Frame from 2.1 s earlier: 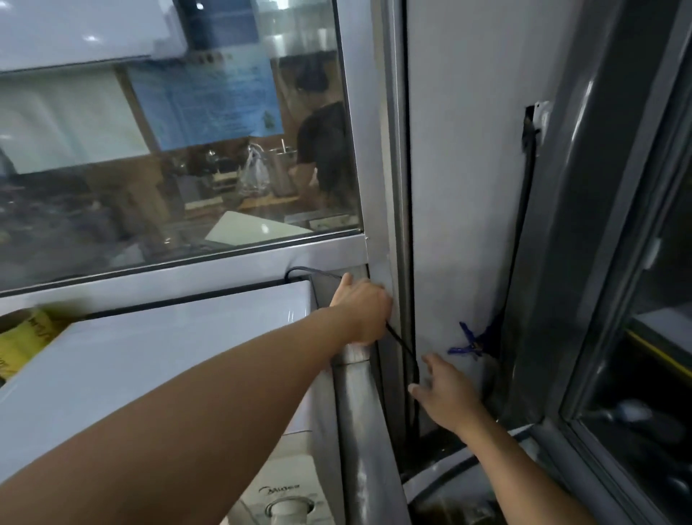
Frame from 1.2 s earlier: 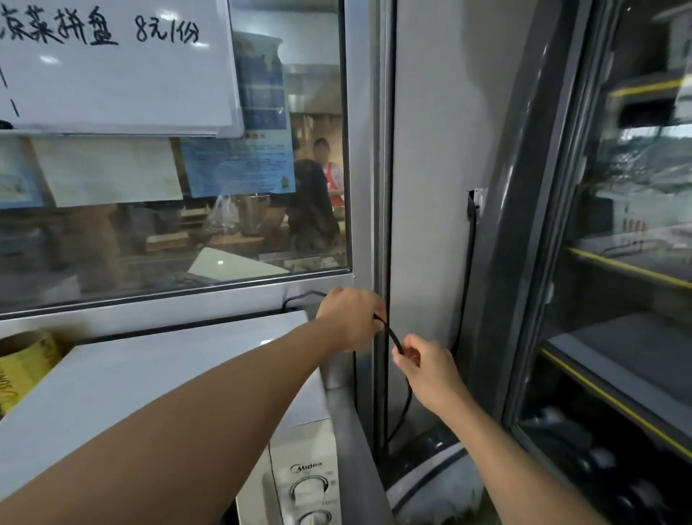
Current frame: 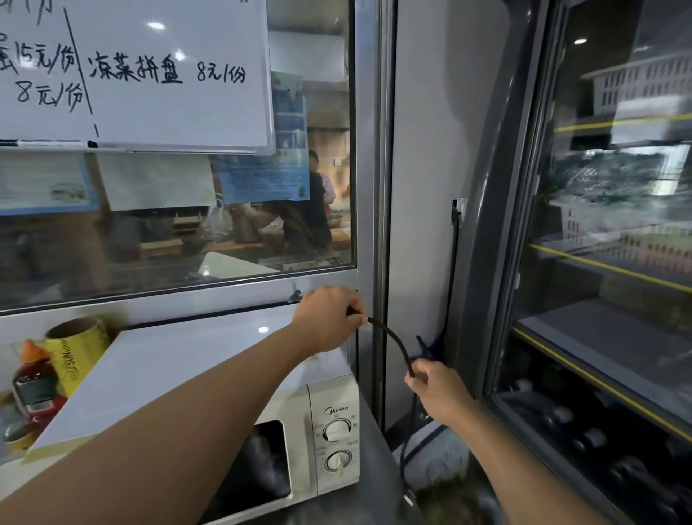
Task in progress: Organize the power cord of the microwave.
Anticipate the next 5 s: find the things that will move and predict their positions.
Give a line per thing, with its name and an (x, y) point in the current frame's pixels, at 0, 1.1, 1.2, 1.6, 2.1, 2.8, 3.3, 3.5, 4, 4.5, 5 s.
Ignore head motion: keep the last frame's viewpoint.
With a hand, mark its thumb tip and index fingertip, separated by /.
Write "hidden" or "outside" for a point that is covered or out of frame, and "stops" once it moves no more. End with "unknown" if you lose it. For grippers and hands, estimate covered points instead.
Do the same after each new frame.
black microwave power cord: (402, 349) (408, 353) (407, 354) (412, 364) (420, 354) (417, 329) (402, 282) (405, 280) (400, 292) (402, 325) (370, 329)
left hand: (365, 311)/(361, 318) (357, 361)/(359, 362) (343, 356)/(341, 358) (347, 335)/(351, 323) (378, 317)/(374, 269) (370, 287)/(378, 288) (371, 278)/(377, 273) (357, 279)/(367, 268) (355, 290)/(357, 278) (343, 282)/(349, 280) (348, 292)/(341, 283)
right hand: (407, 374)/(405, 375) (444, 302)/(432, 284) (449, 299)/(436, 281) (430, 294)/(416, 278) (430, 294)/(415, 280) (389, 304)/(412, 272) (406, 288)/(405, 281) (410, 286)/(409, 284) (411, 298)/(409, 301) (380, 291)/(377, 290) (374, 294)/(364, 294)

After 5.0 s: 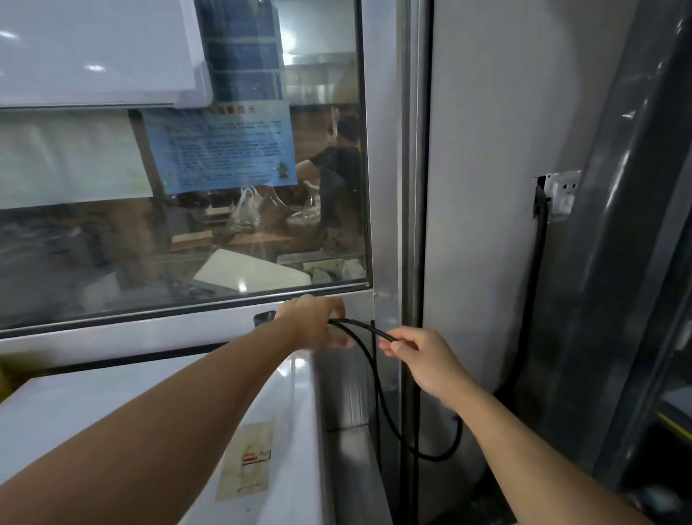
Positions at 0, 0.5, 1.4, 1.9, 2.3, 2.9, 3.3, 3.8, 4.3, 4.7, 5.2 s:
black microwave power cord: (383, 403) (370, 380) (355, 332) (341, 352) (347, 345) (331, 349) (322, 338) (334, 350) (319, 339) (312, 330) (331, 347)
left hand: (350, 336)/(341, 317) (343, 316)/(340, 311) (303, 318)/(310, 314) (298, 330)/(304, 328) (301, 330)/(300, 327) (291, 329)/(297, 327) (287, 329)/(290, 325) (273, 338)/(277, 333) (267, 323)/(271, 322) (268, 334)/(271, 335) (265, 340)/(273, 337)
right hand: (392, 342)/(376, 340) (377, 332)/(370, 310) (369, 352)/(369, 362) (353, 386)/(347, 394) (351, 352)/(358, 351) (349, 374)/(335, 365) (335, 380)/(321, 364) (339, 372)/(338, 372) (336, 362)/(329, 366) (324, 376)/(314, 363) (344, 375)/(336, 352)

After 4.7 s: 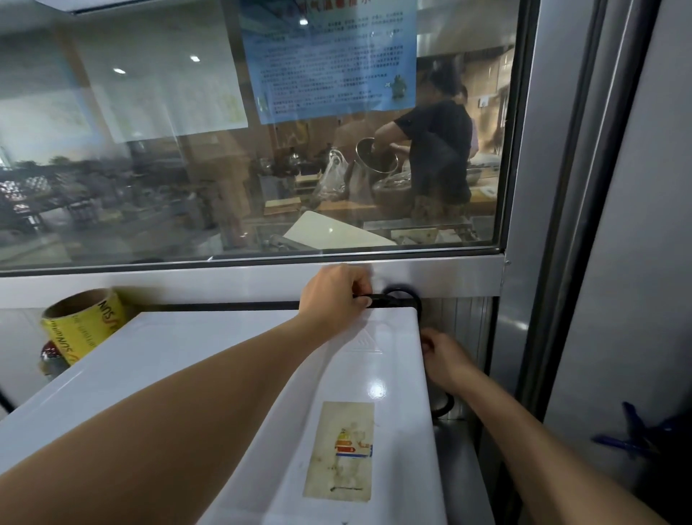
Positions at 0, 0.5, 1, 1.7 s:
black microwave power cord: (414, 300) (437, 323) (447, 324) (463, 332)
left hand: (364, 297)/(367, 299) (360, 304)/(370, 302) (375, 317)/(370, 302) (383, 325)/(370, 294)
right hand: (422, 356)/(410, 339) (449, 360)/(439, 331) (454, 359)/(448, 323) (470, 365)/(472, 328)

